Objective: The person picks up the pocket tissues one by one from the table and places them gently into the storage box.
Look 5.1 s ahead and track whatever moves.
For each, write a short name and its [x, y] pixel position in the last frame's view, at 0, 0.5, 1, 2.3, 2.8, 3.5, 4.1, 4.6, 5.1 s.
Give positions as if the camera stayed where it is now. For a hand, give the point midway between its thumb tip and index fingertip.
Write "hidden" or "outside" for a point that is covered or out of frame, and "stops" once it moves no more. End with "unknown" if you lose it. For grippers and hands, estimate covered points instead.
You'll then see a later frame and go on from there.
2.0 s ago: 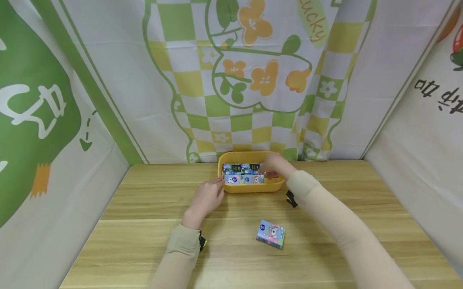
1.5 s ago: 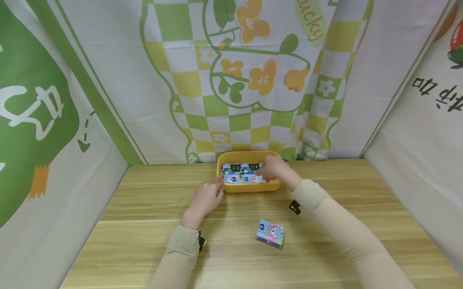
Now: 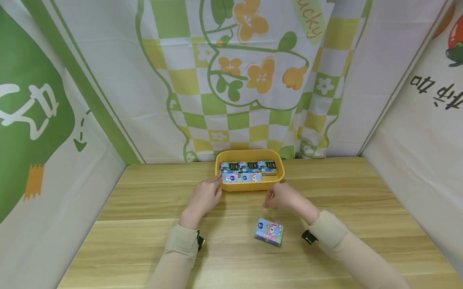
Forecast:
pastel blue and pink cartoon tissue pack: [268, 231] [268, 231] [268, 231] [269, 232] [269, 232] [268, 227] [267, 222] [267, 215] [269, 207]
right hand: [259, 204] [265, 210] [268, 221] [268, 229] [268, 229] [268, 225] [267, 219] [265, 211] [265, 202]

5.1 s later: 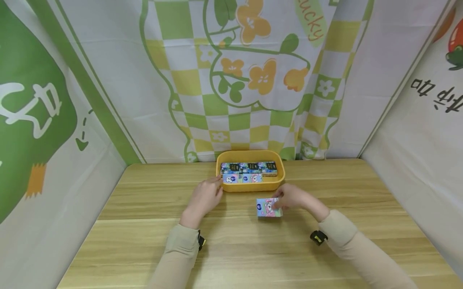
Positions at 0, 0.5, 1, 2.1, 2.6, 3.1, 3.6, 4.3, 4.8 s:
pastel blue and pink cartoon tissue pack: [269, 208] [271, 201] [272, 192] [272, 172] [272, 169] [272, 169] [271, 170] [270, 172] [269, 175]
right hand: [265, 202] [268, 194] [269, 186] [270, 170] [272, 165] [271, 163] [267, 165] [267, 167] [266, 170]

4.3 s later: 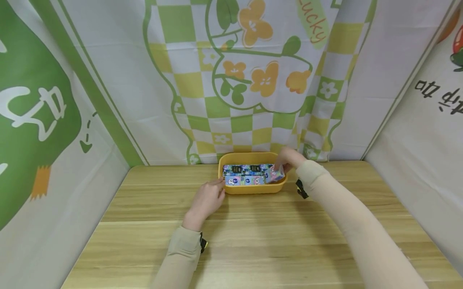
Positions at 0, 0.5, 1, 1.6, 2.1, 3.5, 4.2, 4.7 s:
right hand: [269, 169] [269, 172] [271, 174] [273, 174] [274, 172] [272, 176] stops

